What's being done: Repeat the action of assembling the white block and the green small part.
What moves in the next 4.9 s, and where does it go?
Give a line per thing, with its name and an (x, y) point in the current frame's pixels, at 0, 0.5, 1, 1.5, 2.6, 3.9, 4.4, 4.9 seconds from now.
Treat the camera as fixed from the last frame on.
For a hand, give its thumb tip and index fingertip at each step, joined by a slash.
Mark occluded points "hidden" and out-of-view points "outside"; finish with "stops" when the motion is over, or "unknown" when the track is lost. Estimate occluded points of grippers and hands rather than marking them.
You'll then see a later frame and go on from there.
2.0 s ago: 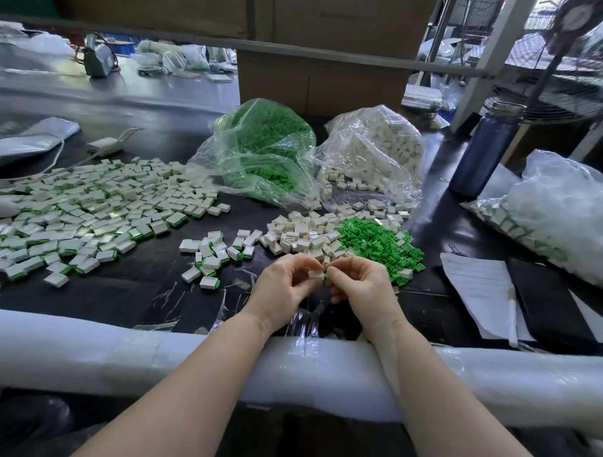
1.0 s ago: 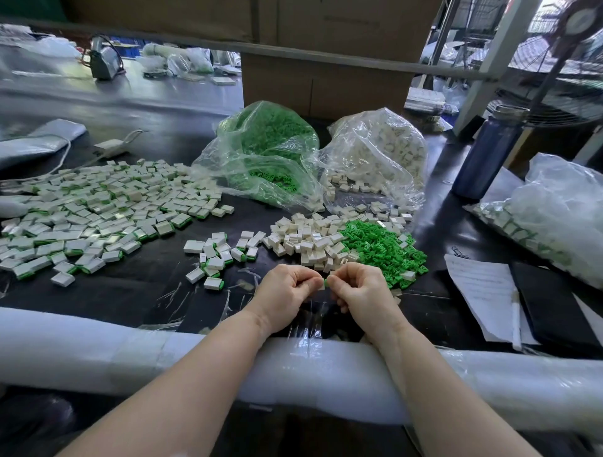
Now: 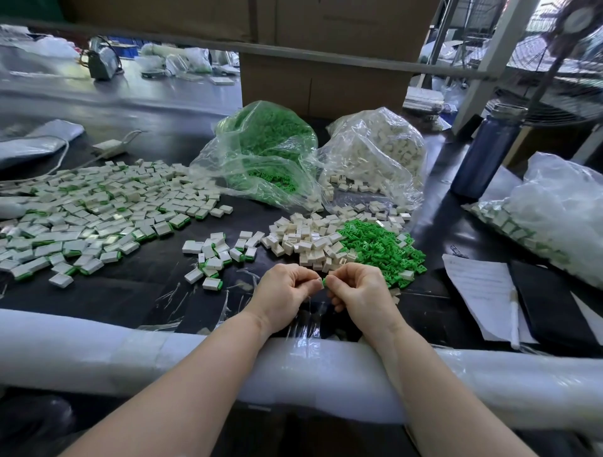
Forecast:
left hand: (321, 279)/(323, 275) (320, 278)/(322, 276) (321, 281)/(324, 279) (325, 275)/(328, 272) (322, 280)/(332, 271) (324, 286)/(333, 283) stops
right hand: (324, 277)/(324, 284) (323, 277)/(324, 285) (323, 280)/(324, 287) (324, 271)/(326, 278) (315, 270)/(307, 275) (318, 273)/(309, 285) stops

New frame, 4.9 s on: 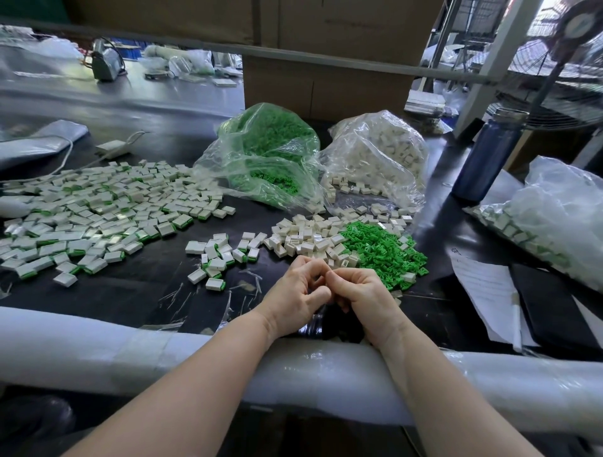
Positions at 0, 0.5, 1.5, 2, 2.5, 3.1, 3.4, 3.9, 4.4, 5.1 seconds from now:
white plastic block: hidden hidden (325, 276) hidden hidden (237, 265) stops
small green plastic part: hidden hidden (326, 274) hidden hidden (242, 271) stops
white plastic block: hidden hidden hidden (337, 277) (337, 277) (330, 280) (326, 281) (320, 283) (318, 276) (318, 275)
small green plastic part: hidden hidden hidden hidden hidden hidden (340, 278) (337, 278) (333, 273) (326, 276)
left hand: (332, 287)/(337, 285) (331, 289)/(336, 286) (327, 277)/(330, 268) (272, 260)/(269, 249) (275, 266)/(258, 255) (336, 289)/(342, 268) (325, 280)/(325, 273) (324, 281)/(327, 271) (323, 274)/(322, 268) (318, 270)/(321, 268)
right hand: (323, 274)/(313, 287) (322, 274)/(313, 287) (328, 272)/(327, 274) (395, 278)/(399, 259) (379, 279)/(377, 261) (363, 277)/(356, 268) (339, 277)/(343, 272) (335, 273)/(336, 269) (332, 274)/(335, 270) (326, 277)/(330, 275)

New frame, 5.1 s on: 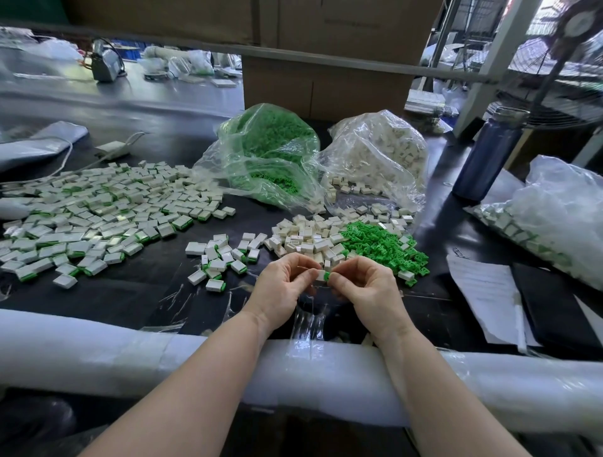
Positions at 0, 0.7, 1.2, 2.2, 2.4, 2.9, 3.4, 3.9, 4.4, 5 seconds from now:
white plastic block: (318, 275) (322, 278) (323, 277) hidden hidden hidden (322, 283) (323, 284) stops
small green plastic part: (327, 276) (329, 278) (328, 280) (326, 284) (325, 290) (326, 287) stops
left hand: (318, 271)/(322, 268) (321, 271)/(325, 271) (325, 274)/(330, 272) (321, 280)/(326, 279) (321, 283)/(325, 283) (324, 289)/(327, 290) (330, 291)/(330, 274) (323, 279)/(325, 280) stops
right hand: (327, 277)/(331, 276) (324, 279)/(330, 279) (327, 279)/(332, 274) (326, 281)/(326, 290) (324, 285)/(327, 295) (323, 291)/(325, 299) (330, 279)/(331, 276) (328, 277)/(327, 284) (327, 283)/(327, 290) (325, 283)/(326, 289)

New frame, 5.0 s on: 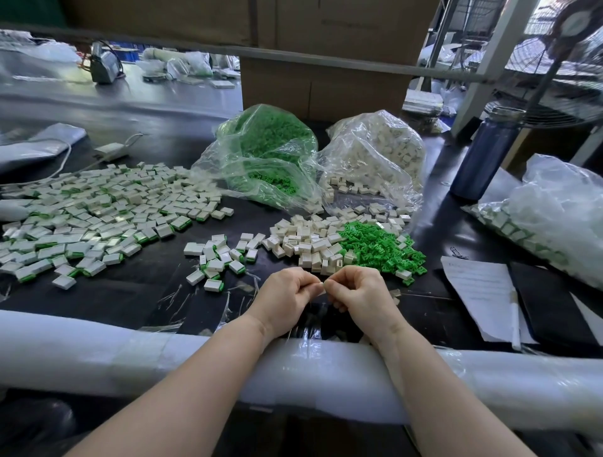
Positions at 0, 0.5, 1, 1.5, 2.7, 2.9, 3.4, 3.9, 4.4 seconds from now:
left hand: (321, 281)/(324, 282) (318, 281)/(328, 278) (327, 288)/(335, 282) (325, 291)/(334, 287) (324, 289)/(332, 285) (329, 285)/(334, 280) (330, 286)/(333, 284) (325, 292)/(335, 289) (327, 295)/(335, 294)
right hand: (322, 283)/(323, 288) (321, 272)/(324, 276) (317, 275)/(311, 286) (317, 276)/(311, 288) (318, 273)/(309, 287) (334, 258)/(314, 284) (319, 270)/(308, 285) (318, 276)/(311, 287) (319, 281)/(312, 289)

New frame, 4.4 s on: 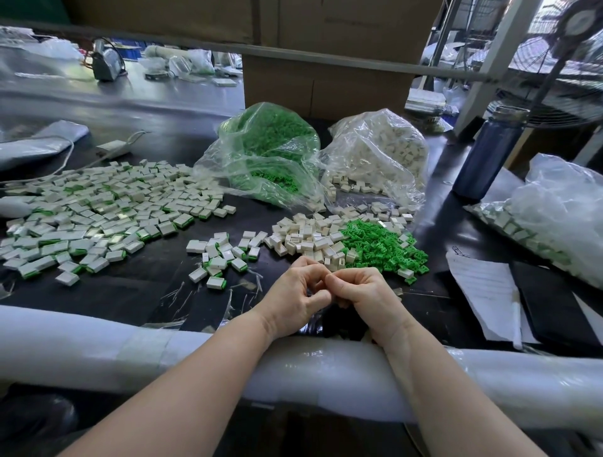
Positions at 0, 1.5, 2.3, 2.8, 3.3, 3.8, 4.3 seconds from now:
left hand: (329, 293)/(337, 292) (331, 291)/(336, 288) (329, 294)/(336, 290) (326, 274)/(329, 267) (321, 271)/(326, 266) (320, 273)/(318, 272) (319, 268)/(319, 269)
right hand: (322, 279)/(314, 288) (320, 275)/(312, 286) (320, 278)/(315, 289) (328, 275)/(318, 267) (323, 275)/(324, 274) stops

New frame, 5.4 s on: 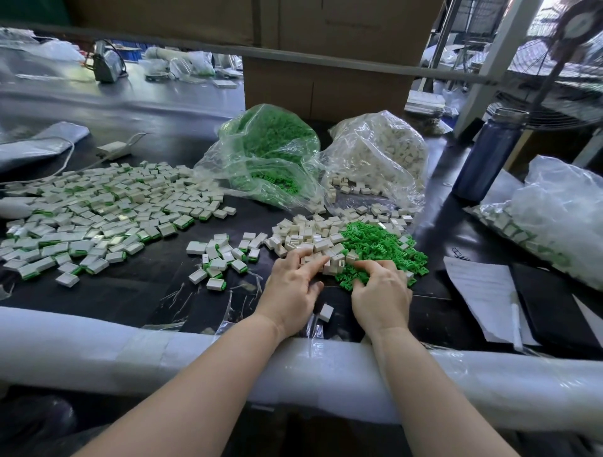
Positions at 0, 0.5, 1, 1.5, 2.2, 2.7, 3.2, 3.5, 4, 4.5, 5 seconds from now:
white plastic block: hidden (322, 271) (320, 273) (318, 275) (315, 273) (322, 280) (323, 279) (324, 280) (327, 287) (328, 289) (329, 283)
small green plastic part: hidden hidden (341, 272) (340, 270) (339, 268) (328, 275) (327, 278) (329, 276) hidden hidden hidden
left hand: (322, 277)/(330, 249) (324, 276)/(327, 254) (323, 281)/(326, 259) (319, 273)/(321, 265) (322, 274)/(331, 260) (325, 283)/(326, 274) (326, 280)/(327, 274) (323, 278)/(330, 273) (325, 288)/(328, 284) (326, 290)/(331, 283) (328, 285)/(331, 274)
right hand: (357, 275)/(353, 257) (345, 276)/(347, 272) (344, 266)/(344, 268) (342, 263)/(342, 268) (338, 270)/(339, 266) (329, 277)/(329, 272) (328, 278)/(324, 275) (328, 279)/(326, 273) (326, 290)/(331, 281) (326, 295)/(330, 286) (327, 284)/(333, 277)

